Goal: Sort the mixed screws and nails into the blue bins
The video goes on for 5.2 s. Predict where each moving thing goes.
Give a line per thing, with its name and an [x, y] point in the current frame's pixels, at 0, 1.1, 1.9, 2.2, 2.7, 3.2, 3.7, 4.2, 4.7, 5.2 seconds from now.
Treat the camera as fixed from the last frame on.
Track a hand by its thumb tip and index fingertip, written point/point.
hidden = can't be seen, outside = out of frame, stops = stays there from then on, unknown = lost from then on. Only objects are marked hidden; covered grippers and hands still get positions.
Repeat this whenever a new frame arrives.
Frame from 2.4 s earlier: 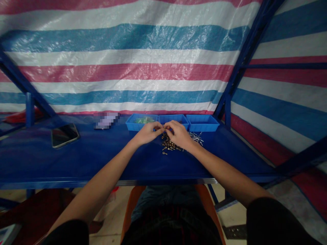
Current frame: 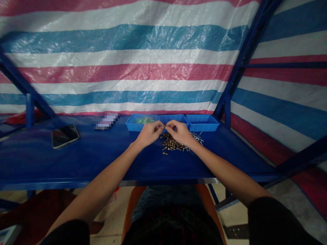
silver nail: hidden hidden hidden hidden hidden hidden hidden [170, 131] [169, 129] [181, 118]
left hand: [163, 128]/[164, 130] [166, 127]/[162, 128] [166, 126]/[164, 125] [166, 125]/[164, 126] [170, 139]/[171, 137] [169, 140]/[170, 140] [169, 141]/[170, 140] [170, 136]/[169, 137] [167, 133]/[167, 135] [167, 134]/[167, 137]
right hand: [166, 128]/[165, 127] [166, 130]/[162, 126] [164, 131]/[164, 134] [165, 128]/[167, 135] [184, 122]/[186, 123] [196, 137]/[193, 139] [184, 131]/[179, 129] [169, 130]/[171, 130] [173, 128]/[171, 127] [186, 117]/[187, 120]

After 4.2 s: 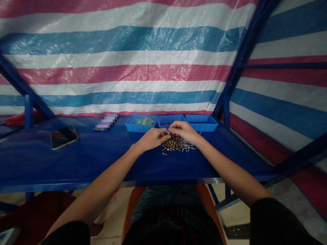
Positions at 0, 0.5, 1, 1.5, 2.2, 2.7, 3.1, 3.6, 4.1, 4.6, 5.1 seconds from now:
silver nail: [169, 131] [169, 129] [180, 118] hidden hidden hidden hidden hidden hidden hidden hidden
silver nail: hidden hidden hidden hidden hidden [166, 129] [167, 127] [167, 130] [193, 111] hidden hidden
left hand: [169, 137]/[169, 138] [166, 133]/[166, 136] [167, 135]/[166, 137] [167, 139]/[168, 140] [168, 141]/[168, 142] [168, 135]/[166, 140] [164, 129]/[165, 134] [167, 131]/[165, 137] [165, 130]/[166, 135] [166, 134]/[166, 137] [167, 136]/[167, 138]
right hand: [168, 130]/[170, 131] [172, 129]/[171, 128] [186, 117]/[186, 120] [186, 128]/[186, 127] [182, 129]/[176, 129] [168, 130]/[165, 129] [170, 128]/[168, 124] [170, 131]/[168, 131] [194, 112]/[192, 112] [188, 129]/[188, 130] [186, 134]/[184, 134]

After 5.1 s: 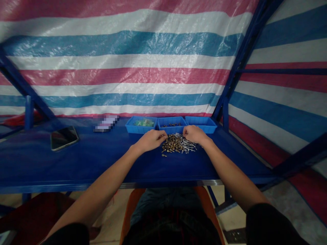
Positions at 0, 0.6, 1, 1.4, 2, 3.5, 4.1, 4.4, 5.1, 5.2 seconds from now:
silver nail: hidden [173, 126] [166, 131] [166, 129] [168, 128] [208, 107] hidden hidden hidden hidden
silver nail: hidden hidden hidden hidden hidden hidden hidden [178, 125] [170, 128] [168, 128]
left hand: [166, 138]/[167, 140] [166, 138]/[168, 140] [167, 134]/[168, 132] [165, 131]/[165, 133] [165, 130]/[165, 133] [165, 132]/[166, 134] [166, 134]/[166, 136] [166, 134]/[167, 136] [167, 130]/[166, 133] [165, 128]/[164, 131]
right hand: [185, 136]/[184, 136] [175, 128]/[175, 128] [168, 131]/[169, 129] [168, 132]/[167, 130] [170, 131]/[170, 132] [204, 113]/[202, 113] [187, 136]/[186, 136] [180, 128]/[180, 128] [173, 127]/[174, 128] [173, 129]/[173, 130]

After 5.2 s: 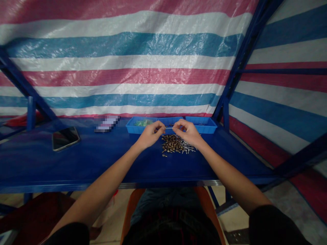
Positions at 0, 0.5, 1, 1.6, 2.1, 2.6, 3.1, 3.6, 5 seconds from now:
silver nail: [169, 128] [168, 126] [208, 108] hidden hidden hidden hidden hidden hidden
small brass screw: hidden hidden hidden hidden hidden [168, 135] [182, 116] hidden hidden
left hand: [166, 128]/[164, 132] [163, 126]/[163, 129] [166, 133]/[166, 135] [161, 141]/[163, 139] [162, 141]/[163, 140] [166, 138]/[166, 138] [167, 135]/[168, 135] [165, 144]/[167, 145] [166, 145]/[167, 146]
right hand: [173, 129]/[174, 130] [174, 128]/[174, 129] [203, 114]/[205, 112] [179, 127]/[181, 124] [178, 128]/[178, 126] [170, 136]/[168, 138] [185, 118]/[183, 118] [180, 127]/[181, 126] [180, 135]/[179, 136]

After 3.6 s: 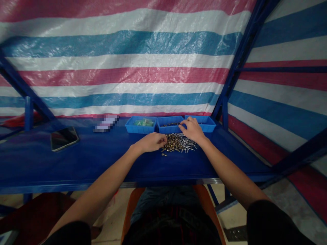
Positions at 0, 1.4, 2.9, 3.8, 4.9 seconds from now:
left hand: [164, 143]/[166, 145] [165, 144]/[166, 145] [164, 131]/[165, 132] [165, 130]/[165, 132] [166, 137]/[168, 133]
right hand: [179, 126]/[180, 125] [179, 134]/[178, 135] [173, 131]/[172, 131] [172, 131]/[172, 131] [195, 117]/[195, 119]

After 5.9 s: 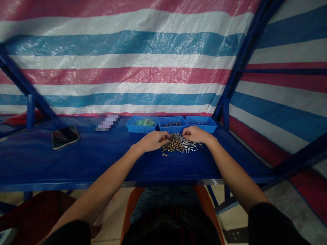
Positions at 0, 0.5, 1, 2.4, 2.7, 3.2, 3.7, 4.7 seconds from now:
left hand: [168, 141]/[170, 139] [168, 142]/[170, 140] [168, 142]/[170, 141] [166, 133]/[167, 135] [166, 133]/[167, 136] [163, 131]/[165, 133] [165, 131]/[166, 134] [163, 144]/[166, 142]
right hand: [186, 137]/[184, 138] [182, 138]/[182, 136] [182, 137]/[182, 139] [174, 132]/[172, 134] [175, 133]/[173, 136] [173, 131]/[171, 132] [172, 132]/[173, 132] [200, 116]/[202, 113]

